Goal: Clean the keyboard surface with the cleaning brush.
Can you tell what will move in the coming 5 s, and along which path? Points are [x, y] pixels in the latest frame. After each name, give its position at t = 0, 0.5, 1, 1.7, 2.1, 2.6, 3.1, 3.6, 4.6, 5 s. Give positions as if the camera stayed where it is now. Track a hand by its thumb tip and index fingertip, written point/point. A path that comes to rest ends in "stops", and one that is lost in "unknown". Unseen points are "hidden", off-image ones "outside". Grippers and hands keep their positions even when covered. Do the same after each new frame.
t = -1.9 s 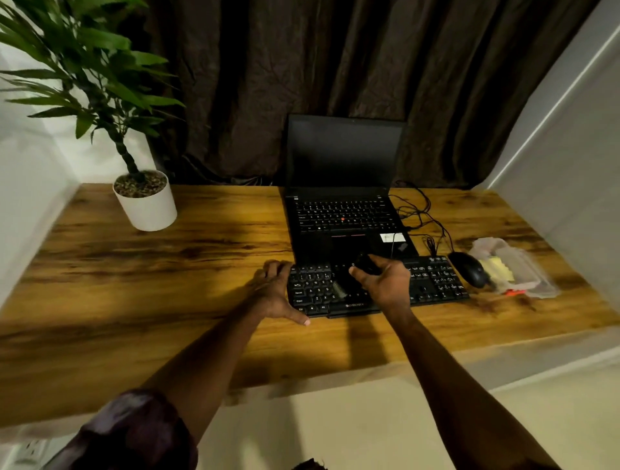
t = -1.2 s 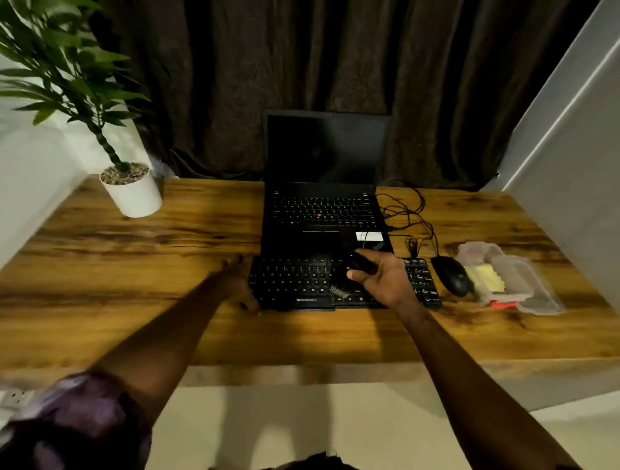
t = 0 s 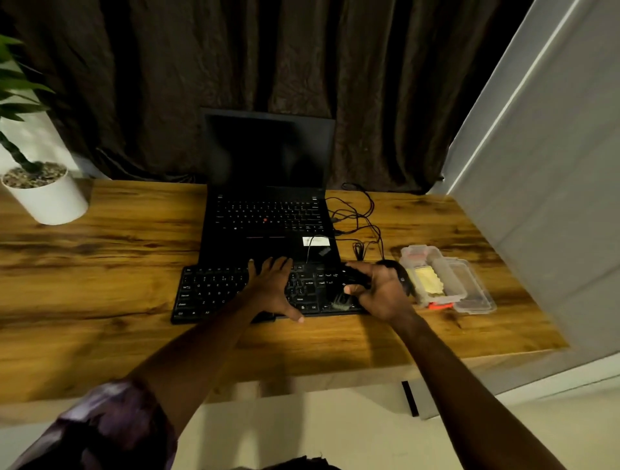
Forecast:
black cleaning brush: [350, 286] [356, 285] [346, 285] [345, 270] [327, 262] [320, 262] [324, 264] [325, 263] [333, 254] [340, 255]
right hand: [348, 290]/[346, 265] [355, 290]/[355, 263] [344, 289]/[343, 262] [345, 273]/[340, 248] [332, 268]/[330, 243] [327, 266]/[323, 243] [327, 268]/[324, 243] [329, 268]/[323, 244] [333, 260]/[328, 234] [342, 259]/[336, 236]

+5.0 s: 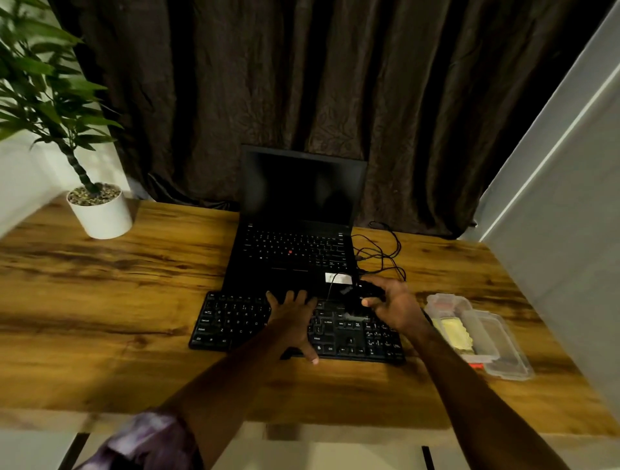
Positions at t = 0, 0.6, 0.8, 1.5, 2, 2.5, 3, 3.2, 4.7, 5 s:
black cleaning brush: [362, 297] [363, 299] [351, 297] [348, 304] [379, 298] [385, 290] [385, 291] [386, 291] [389, 296] [405, 299]
left hand: [315, 361]/[314, 297] [315, 362]/[313, 297] [316, 363]/[314, 296] [317, 363]/[314, 295] [319, 362]/[321, 295] [334, 363]/[334, 299] stops
right hand: [364, 302]/[359, 276] [366, 302]/[361, 278] [355, 302]/[349, 278] [351, 307]/[347, 282] [381, 304]/[376, 280] [388, 294]/[385, 273] [390, 296]/[383, 275] [389, 295]/[381, 274] [394, 301]/[388, 279] [411, 306]/[402, 283]

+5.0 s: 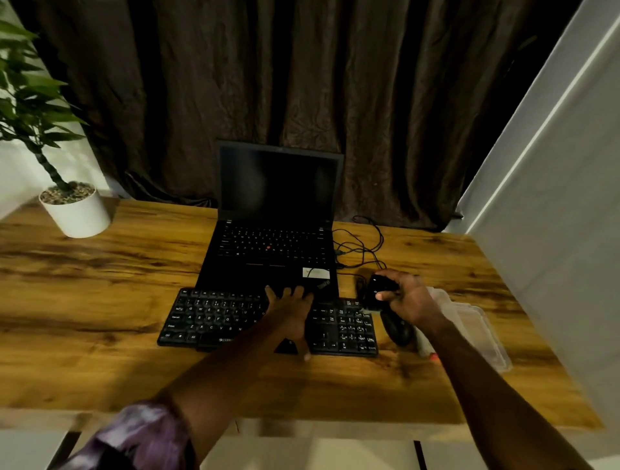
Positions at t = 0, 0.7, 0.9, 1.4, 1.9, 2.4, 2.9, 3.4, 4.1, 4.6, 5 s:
black cleaning brush: [378, 292] [362, 294] [347, 292] [345, 293] [362, 293] [375, 297] [375, 298] [363, 301] [372, 302] [359, 301] [348, 301]
right hand: [383, 298]/[375, 276] [366, 300]/[358, 278] [349, 298]/[342, 275] [346, 295]/[339, 272] [364, 297]/[355, 275] [381, 302]/[374, 279] [381, 305]/[374, 282] [368, 305]/[360, 281] [380, 309]/[369, 285] [364, 307]/[354, 283] [352, 304]/[344, 280]

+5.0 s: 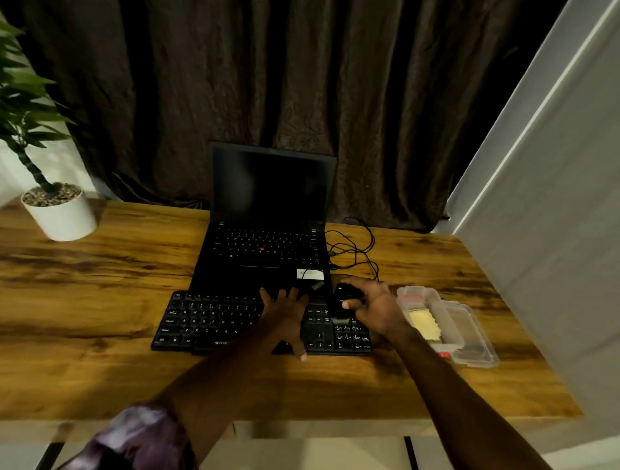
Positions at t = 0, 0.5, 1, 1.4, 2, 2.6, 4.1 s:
black cleaning brush: [344, 301] [346, 301] [368, 303] [369, 305] [369, 310] [354, 310] [353, 312]
right hand: [348, 304]/[340, 281] [353, 304]/[343, 281] [373, 308]/[363, 282] [374, 309]/[363, 284] [376, 315]/[365, 291] [356, 315]/[346, 287] [357, 316]/[347, 293]

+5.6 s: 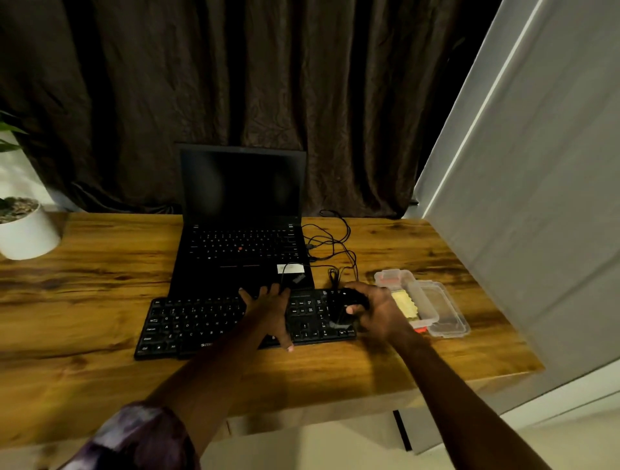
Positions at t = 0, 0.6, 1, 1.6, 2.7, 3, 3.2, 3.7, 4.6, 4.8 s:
black cleaning brush: [346, 306] [349, 306] [333, 308] [336, 309] [334, 318] [347, 308] [347, 299] [345, 291] [227, 287] [195, 289]
left hand: [289, 350]/[285, 286] [289, 351]/[285, 287] [289, 350]/[286, 287] [289, 350]/[286, 287] [290, 351]/[286, 287] [290, 350]/[285, 287] [290, 351]/[285, 288] [292, 350]/[283, 288] [180, 371]/[183, 288] [162, 370]/[165, 288]
right hand: [354, 312]/[339, 290] [361, 312]/[346, 290] [337, 310]/[325, 289] [340, 311]/[331, 288] [339, 321]/[331, 294] [351, 312]/[343, 288] [351, 306]/[343, 281] [349, 296]/[344, 273] [214, 294]/[229, 273] [182, 294]/[197, 275]

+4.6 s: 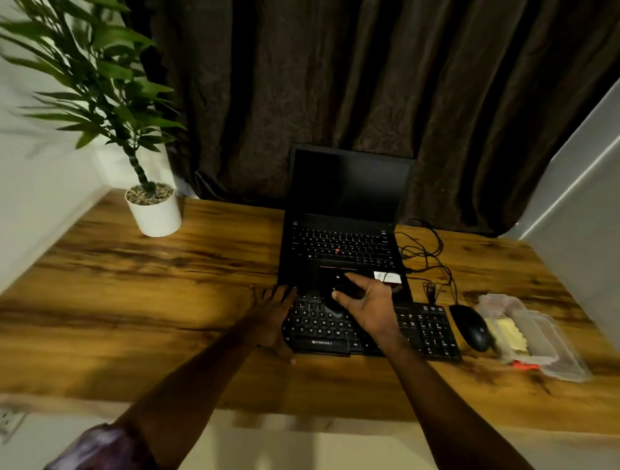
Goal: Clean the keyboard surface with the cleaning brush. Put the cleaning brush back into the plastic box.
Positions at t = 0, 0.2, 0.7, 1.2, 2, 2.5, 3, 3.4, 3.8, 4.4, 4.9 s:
black cleaning brush: [338, 290] [310, 288] [331, 306] [416, 309] [503, 344] [505, 362] [484, 371] stops
yellow cloth: [511, 334] [511, 334] [511, 334] [511, 334] [511, 334] [511, 334] [511, 334] [511, 334] [508, 331] [505, 325] [488, 308]
left hand: [295, 363]/[294, 283] [279, 359]/[279, 282] [275, 357]/[273, 282] [338, 369]/[343, 294] [401, 362]/[393, 305] [401, 362]/[393, 303] [401, 362]/[391, 303] [401, 362]/[392, 303] [398, 363]/[389, 306] [394, 362]/[384, 306] [429, 325]/[417, 294]
right hand: [332, 296]/[342, 277] [305, 292]/[315, 275] [335, 305]/[338, 289] [429, 310]/[414, 302] [512, 329]/[492, 324] [508, 353]/[498, 342] [485, 371]/[493, 359] [491, 363]/[491, 366] [518, 331]/[507, 317] [509, 328]/[505, 314] [495, 306]/[503, 302]

